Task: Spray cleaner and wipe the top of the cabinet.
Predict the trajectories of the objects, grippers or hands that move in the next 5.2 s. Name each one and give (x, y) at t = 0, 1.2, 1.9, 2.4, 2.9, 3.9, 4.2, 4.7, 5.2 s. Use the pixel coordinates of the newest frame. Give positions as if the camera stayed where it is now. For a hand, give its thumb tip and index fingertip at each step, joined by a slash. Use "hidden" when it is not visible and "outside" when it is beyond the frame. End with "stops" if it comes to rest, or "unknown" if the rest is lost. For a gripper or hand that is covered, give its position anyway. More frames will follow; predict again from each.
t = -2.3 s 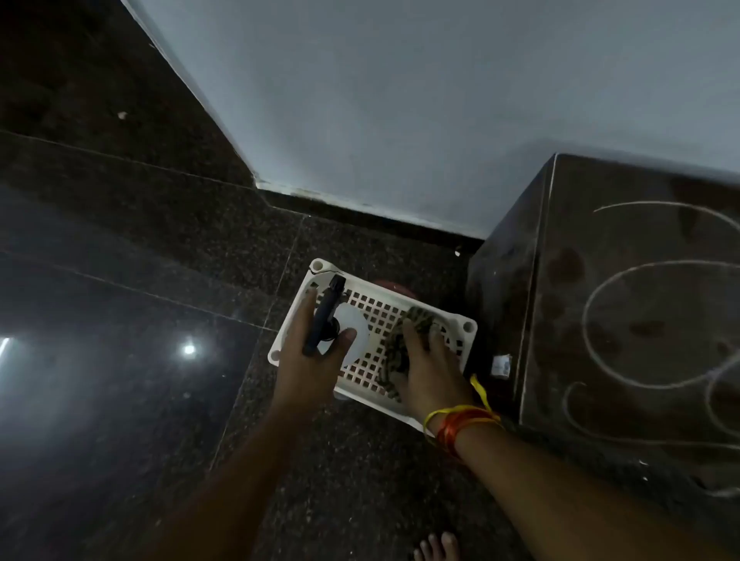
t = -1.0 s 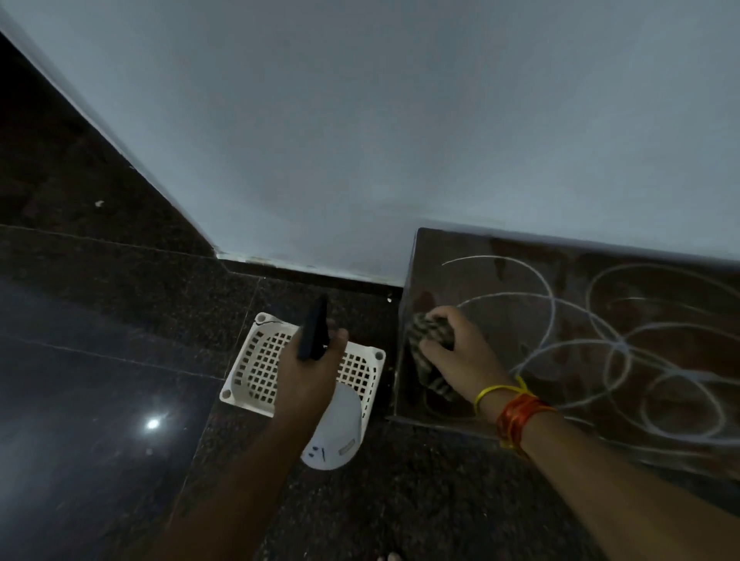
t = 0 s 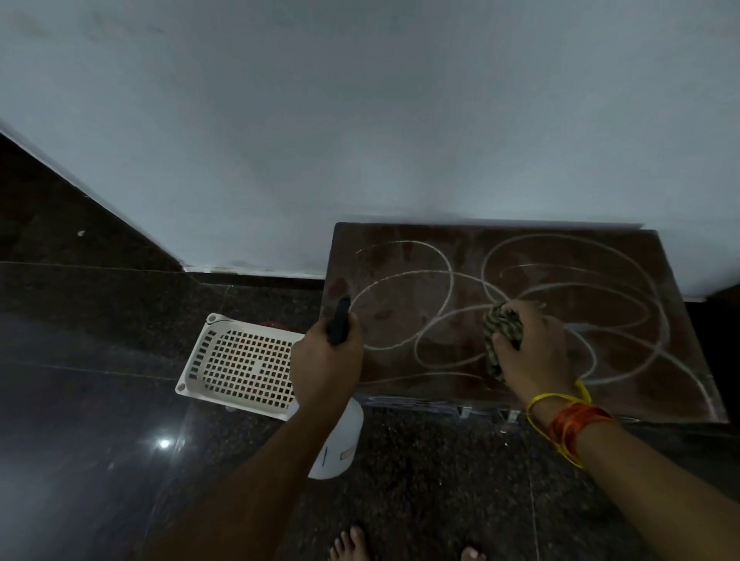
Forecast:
white spray bottle with black nozzle: (338, 428) (257, 452) (330, 390) (286, 439) (198, 471) (290, 478) (335, 469) (375, 473) (434, 456)
green checkered cloth: (502, 337) (502, 342) (554, 346) (544, 350) (490, 347) (509, 349) (536, 351) (559, 356) (569, 351)
left hand: (352, 312)/(354, 340) (375, 414)/(355, 414) (447, 336)/(416, 357) (413, 413)/(389, 417) (307, 394)/(292, 417) (358, 366)/(345, 398) (361, 346)/(357, 384) (390, 348)/(389, 387) (464, 327)/(451, 370)
right hand: (501, 334)/(503, 306) (501, 341)/(507, 315) (551, 351)/(561, 321) (543, 354)/(548, 325) (489, 348)/(493, 321) (506, 351)/(513, 323) (534, 355)/(540, 326) (557, 362)/(563, 333) (567, 358)/(573, 328)

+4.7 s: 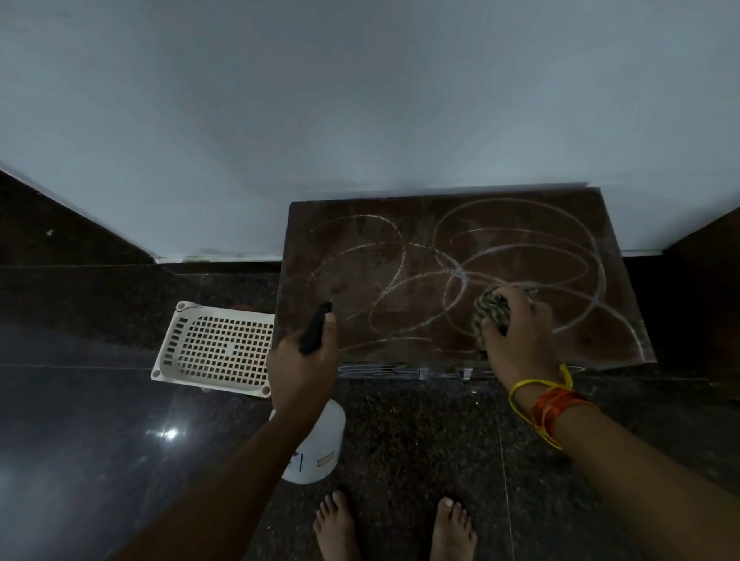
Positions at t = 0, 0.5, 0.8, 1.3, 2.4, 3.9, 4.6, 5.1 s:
white spray bottle with black nozzle: (317, 430) (369, 410) (382, 434) (332, 460) (240, 390) (215, 350) (215, 326) (214, 322)
green checkered cloth: (491, 312) (499, 307) (512, 307) (440, 311) (318, 290) (294, 240) (298, 211) (298, 207)
left hand: (330, 316)/(330, 352) (394, 291)/(387, 332) (417, 323)/(402, 364) (362, 359)/(353, 393) (252, 312)/(258, 329) (224, 274)/(232, 302) (224, 257)/(233, 287) (222, 251)/(232, 282)
right hand: (490, 318)/(495, 290) (497, 313)/(503, 285) (508, 310)/(517, 285) (435, 313)/(444, 284) (300, 321)/(310, 292) (277, 265)/(288, 238) (283, 232)/(293, 208) (282, 228)/(291, 202)

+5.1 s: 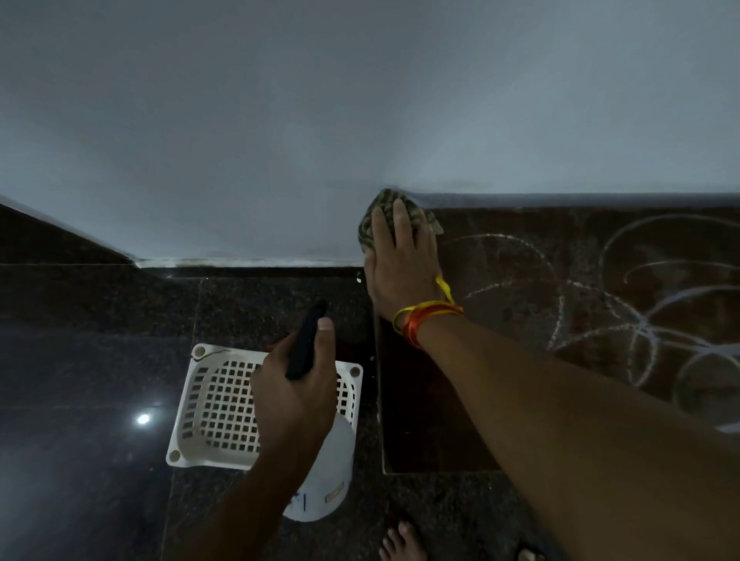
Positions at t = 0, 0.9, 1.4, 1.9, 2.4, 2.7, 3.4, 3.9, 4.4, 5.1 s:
white spray bottle with black nozzle: (328, 458) (356, 495) (384, 523) (432, 559) outside outside outside outside outside outside
green checkered cloth: (394, 220) (455, 222) (464, 268) (462, 367) (488, 397) (546, 411) (557, 373) (572, 381) (572, 374) (559, 317)
left hand: (324, 321)/(331, 365) (347, 343)/(353, 372) (372, 363)/(379, 402) (415, 387)/(419, 408) (441, 422)/(433, 451) (469, 421)/(473, 466) (530, 439)/(514, 473) (544, 439)/(531, 478) (567, 442)/(549, 451) (563, 405)/(536, 412)
right hand: (370, 253)/(380, 211) (432, 251)/(443, 213) (445, 302)/(452, 258) (441, 414)/(445, 363) (469, 449)/(473, 394) (530, 456)/(528, 403) (531, 413)/(540, 362) (547, 417)/(552, 365) (549, 414)/(555, 363) (532, 354)/(541, 305)

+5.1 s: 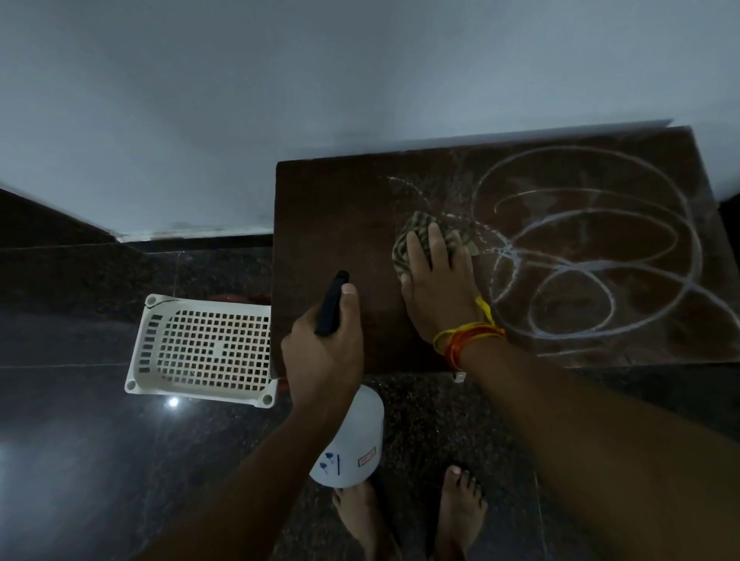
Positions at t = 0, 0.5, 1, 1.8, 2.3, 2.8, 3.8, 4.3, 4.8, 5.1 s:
white spray bottle with black nozzle: (358, 428) (352, 369) (344, 339) (342, 340) (351, 347) (366, 352) (408, 374) (430, 408) (443, 441) (454, 457)
green checkered cloth: (429, 243) (422, 214) (415, 196) (406, 165) (446, 197) (456, 170) (463, 176) (482, 218) (491, 300) (512, 315)
left hand: (350, 285)/(356, 304) (352, 230)/(366, 253) (343, 201)/(350, 256) (339, 201)/(346, 240) (344, 207)/(356, 259) (363, 212)/(372, 245) (397, 239)/(403, 283) (417, 257)/(421, 294) (432, 283)/(430, 332) (440, 297)/(441, 344)
right hand: (406, 277)/(416, 234) (398, 248)/(409, 209) (392, 229)/(401, 193) (384, 194)/(391, 156) (424, 229)/(436, 197) (432, 201)/(444, 165) (443, 208)/(450, 172) (462, 251)/(469, 211) (466, 341)/(478, 298) (492, 351)/(496, 307)

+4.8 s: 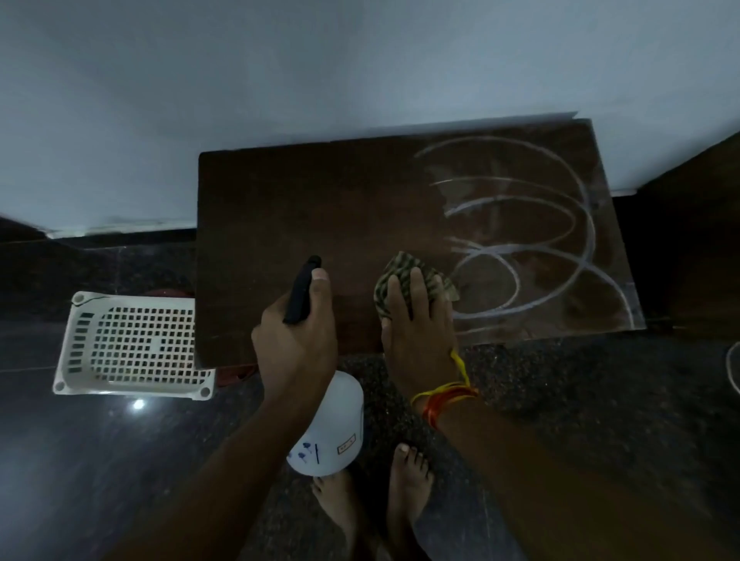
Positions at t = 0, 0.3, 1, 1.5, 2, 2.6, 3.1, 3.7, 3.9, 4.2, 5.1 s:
white spray bottle with black nozzle: (335, 416) (348, 430) (342, 453) (393, 425) (410, 381) (416, 320) (414, 309) (426, 309) (426, 332) (422, 403) (531, 472)
green checkered cloth: (410, 285) (429, 298) (453, 300) (454, 295) (451, 240) (441, 179) (431, 140) (437, 181) (438, 218) (442, 272) (668, 251)
left hand: (323, 269)/(333, 316) (333, 283)/(345, 328) (352, 286)/(361, 330) (388, 267)/(395, 312) (399, 236)/(405, 281) (397, 192)/(407, 233) (394, 180)/(402, 227) (404, 179)/(410, 229) (402, 191)/(410, 235) (405, 241)/(410, 287) (557, 292)/(543, 356)
right hand: (388, 325)/(399, 283) (411, 332)/(415, 292) (431, 333)/(442, 292) (431, 337)/(441, 293) (429, 273)/(440, 234) (421, 212)/(430, 175) (409, 167)/(415, 128) (417, 217)/(423, 180) (421, 256)/(426, 217) (438, 315)/(430, 276) (653, 286)/(661, 244)

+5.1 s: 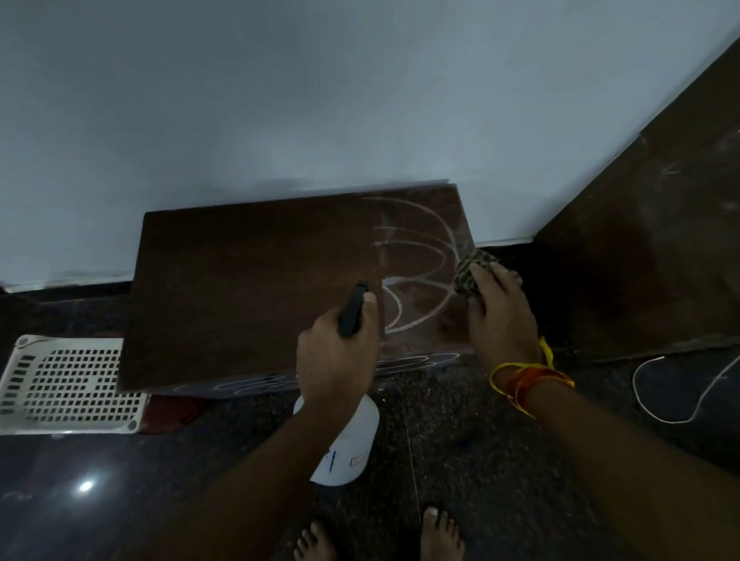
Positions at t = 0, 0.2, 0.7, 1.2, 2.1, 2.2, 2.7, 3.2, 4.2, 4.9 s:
white spray bottle with black nozzle: (351, 433) (375, 423) (398, 451) (357, 483) (397, 479) (385, 477) (393, 480) (454, 460) (353, 409) (337, 383)
green checkered cloth: (480, 272) (503, 268) (528, 275) (521, 285) (529, 282) (531, 281) (530, 283) (523, 278) (401, 313) (398, 280)
left hand: (370, 296)/(367, 345) (388, 288)/(383, 336) (440, 336)/(423, 381) (417, 370)/(398, 412) (435, 352)/(420, 399) (421, 351)/(408, 395) (427, 360)/(415, 401) (468, 341)/(455, 381) (354, 313)/(355, 350) (330, 285)/(338, 319)
right hand: (473, 298)/(477, 268) (497, 293)/(500, 263) (525, 299)/(527, 266) (519, 308)/(520, 274) (527, 303)/(528, 269) (529, 303)/(530, 270) (528, 307)/(526, 274) (520, 300)/(519, 268) (381, 347)/(390, 313) (380, 306)/(386, 275)

